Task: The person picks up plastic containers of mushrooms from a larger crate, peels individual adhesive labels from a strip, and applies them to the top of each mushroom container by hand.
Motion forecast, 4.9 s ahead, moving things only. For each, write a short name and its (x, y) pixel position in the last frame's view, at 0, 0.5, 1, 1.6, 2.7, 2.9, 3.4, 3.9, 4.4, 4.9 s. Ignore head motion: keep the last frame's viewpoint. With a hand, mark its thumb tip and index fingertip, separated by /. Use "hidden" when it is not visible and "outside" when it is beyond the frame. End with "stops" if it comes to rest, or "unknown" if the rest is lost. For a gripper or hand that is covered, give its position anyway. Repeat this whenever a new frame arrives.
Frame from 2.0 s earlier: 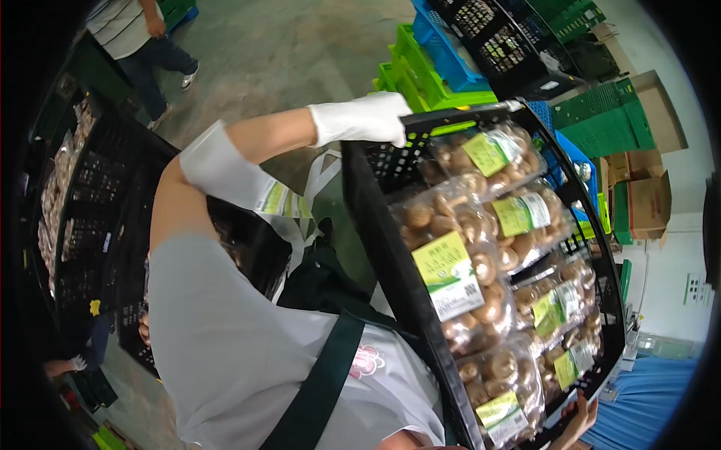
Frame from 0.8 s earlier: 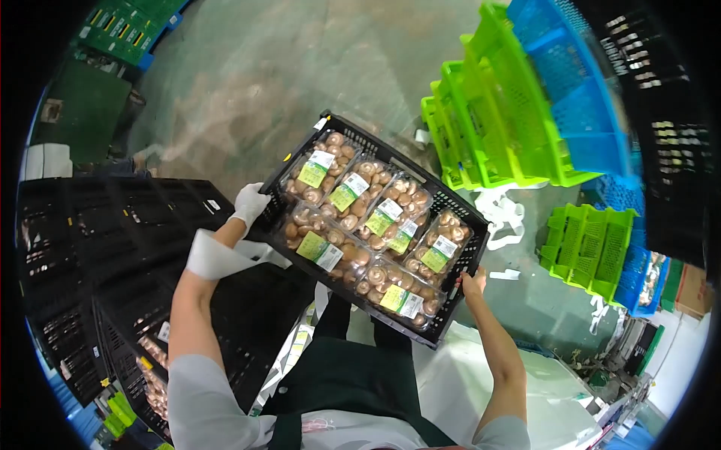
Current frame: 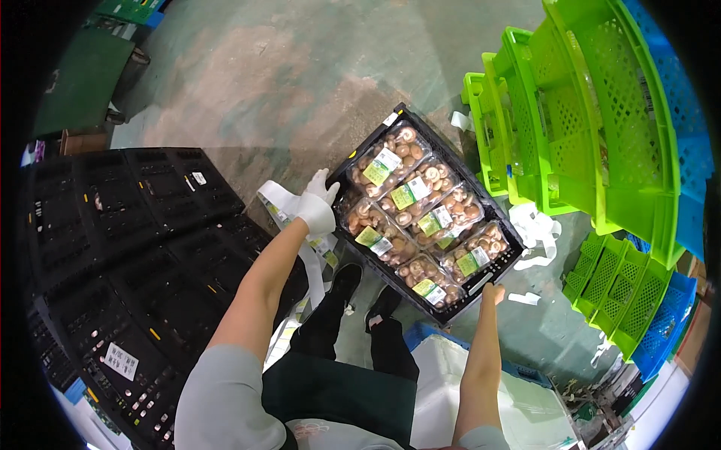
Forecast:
shallow black crate of labeled mushroom packs: (422, 216) (424, 226) (425, 212) (364, 20) stops
long strip of green and white labels: (293, 214) (362, 193) (304, 207) (258, 328) hidden hidden hidden hidden hidden hidden
left hand: (337, 185)/(326, 171) (419, 159)/(418, 142) (352, 169)/(346, 149) (237, 205)/(229, 176) unknown

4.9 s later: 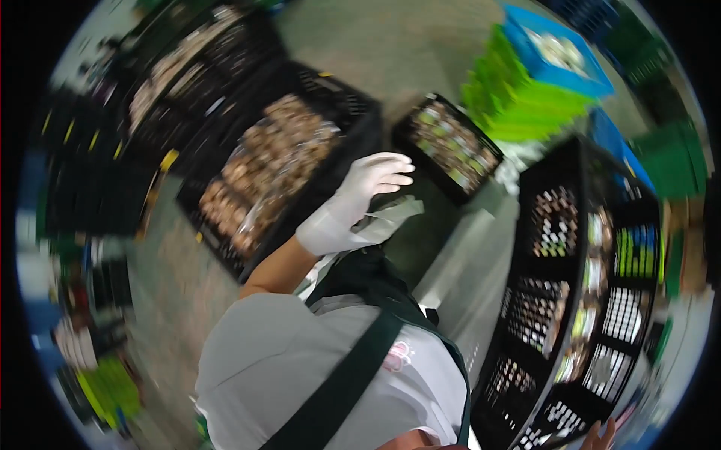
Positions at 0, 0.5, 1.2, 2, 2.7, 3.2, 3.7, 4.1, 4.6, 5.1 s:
long strip of green and white labels: (355, 227) (232, 289) (240, 274) (214, 207) (582, 92) (570, 179) (293, 146) (267, 259) (253, 264) (254, 266)
clear plastic mushroom container: (265, 214) (265, 214) (250, 233) (214, 118) (651, 204) (581, 234) hidden hidden hidden hidden
clear plastic mushroom container: (306, 157) (306, 157) (300, 187) (321, 39) (627, 319) (567, 328) hidden hidden hidden hidden
clear plastic mushroom container: (223, 206) (223, 206) (223, 206) hidden hidden hidden hidden (220, 218) (221, 221) (224, 223)
clear plastic mushroom container: (295, 116) (295, 116) (295, 116) (295, 116) (295, 116) (295, 116) (295, 116) (297, 132) (309, 134) (298, 146)
left hand: (398, 163)/(408, 161) (194, 235)/(199, 228) (247, 227)/(244, 223) (214, 138)/(204, 149) (661, 189)/(669, 194) (594, 223)/(600, 222) (268, 28)/(267, 21) (212, 219)/(217, 224) (228, 216)/(215, 233) (223, 214)/(215, 234)
right hand: (596, 423)/(611, 417) (386, 213)/(379, 190) (294, 191)/(276, 178) (306, 47)/(319, 20) (632, 321)/(638, 314) (563, 330)/(576, 329) (528, 144)/(527, 120) (293, 125)/(306, 111) (279, 131)/(299, 128) (269, 150)/(283, 148)

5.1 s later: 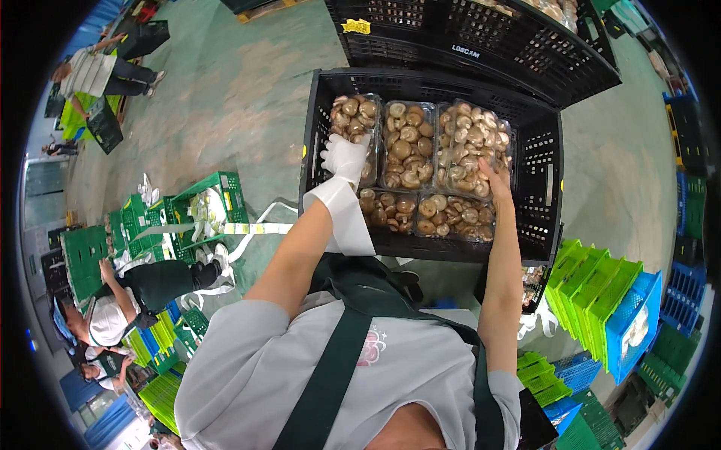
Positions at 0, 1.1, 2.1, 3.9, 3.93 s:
long strip of green and white labels: (341, 219) (325, 229) (349, 209) (575, 433) (578, 428)
clear plastic mushroom container: (354, 135) (362, 139) (428, 135) outside outside
clear plastic mushroom container: (479, 150) (470, 154) (488, 166) outside outside
left hand: (369, 139)/(337, 141) (367, 139)/(365, 135) (429, 137)/(436, 137) outside outside
right hand: (477, 161)/(481, 162) (477, 168)/(496, 166) (505, 190)/(504, 178) outside outside

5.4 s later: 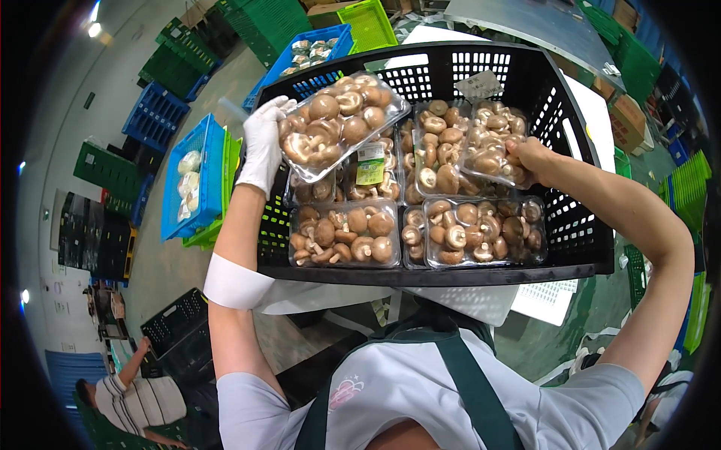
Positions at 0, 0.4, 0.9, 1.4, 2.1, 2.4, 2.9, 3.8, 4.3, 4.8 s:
long strip of green and white labels: (254, 289) (252, 271) (251, 269) (252, 279) (251, 292) (233, 337) (238, 428) (325, 422) (322, 394) (264, 376)
clear plastic mushroom container: (340, 121) (381, 148) (379, 146) (374, 149) (360, 166) (372, 195) stops
clear plastic mushroom container: (496, 144) (484, 141) (498, 145) (515, 170) stops
left hand: (284, 116)/(289, 101) (357, 155)/(355, 164) (400, 191)/(391, 139) (377, 201)/(387, 151) (359, 186)/(361, 161) (271, 153)/(268, 137) (169, 316)/(171, 274) (333, 418)/(323, 408) (324, 384)/(309, 380) (266, 391)/(260, 385)
right hand: (505, 140)/(505, 157) (492, 133)/(499, 148) (505, 144)/(506, 127) (396, 137)/(410, 140) (385, 141)/(391, 136) (291, 251)/(296, 236) (299, 435)/(294, 427) (329, 431)/(300, 404) (316, 396)/(317, 389) (246, 190)/(260, 165)

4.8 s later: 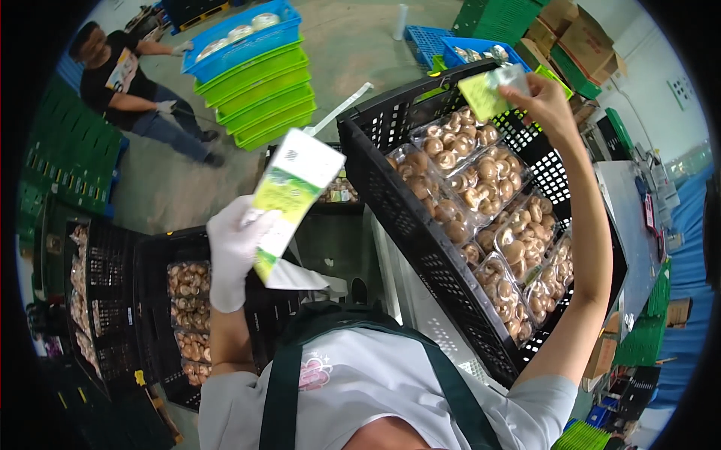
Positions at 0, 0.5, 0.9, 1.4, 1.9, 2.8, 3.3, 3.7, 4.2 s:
long strip of green and white labels: (291, 202) (295, 243) (340, 211) (405, 211) (395, 203) (449, 196) (435, 193) (376, 191) (336, 182)
green and white adhesive label: (491, 92) (451, 135) stops
green and white adhesive label: (295, 180) (309, 226) (357, 190) (497, 135) (494, 172) hidden hidden hidden (425, 196)
green and white adhesive label: hidden hidden hidden hidden (408, 189) (542, 202) (528, 230) stops
left hand: (273, 217)/(273, 205) (276, 252)/(276, 239) (321, 220)/(318, 202) (392, 217)/(391, 199) (360, 222)/(358, 195) (422, 207)/(426, 192) (412, 195)/(413, 190) (366, 173)/(383, 172) (326, 177)/(351, 172)
right hand: (494, 90)/(504, 91) (451, 143)/(467, 123) (407, 165)/(402, 158) (501, 133)/(505, 138) (508, 147)/(522, 153) (540, 197)/(550, 199) (511, 170)/(515, 170) (429, 188)/(431, 179) (337, 214)/(331, 203)

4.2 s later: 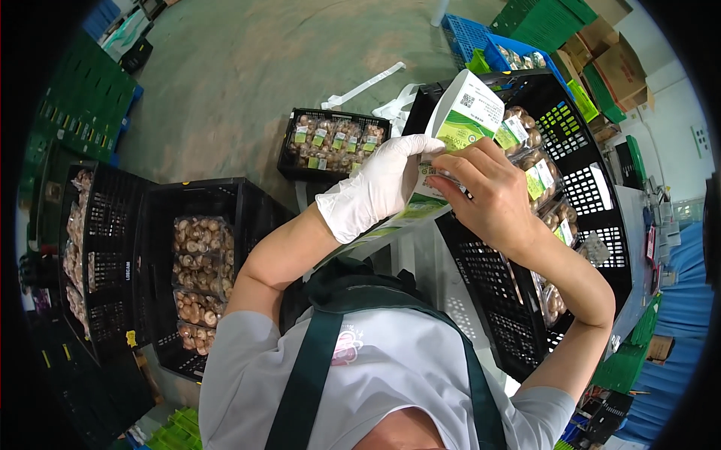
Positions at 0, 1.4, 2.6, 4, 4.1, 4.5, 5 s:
long strip of green and white labels: (445, 146) (429, 153) (430, 209) (449, 191) (444, 198) (455, 190) (449, 189)
left hand: (434, 139)/(453, 141) (425, 138)/(444, 130) (444, 183)/(448, 188) (442, 185)/(451, 179) (450, 186)/(456, 176) (442, 191)/(438, 187) (440, 187)/(440, 183)
right hand: (443, 178)/(445, 166) (448, 212)/(437, 196) (470, 168)/(472, 161) (477, 164)/(478, 153) (474, 167)/(474, 152) (484, 154)/(486, 124) (482, 155)/(484, 144)

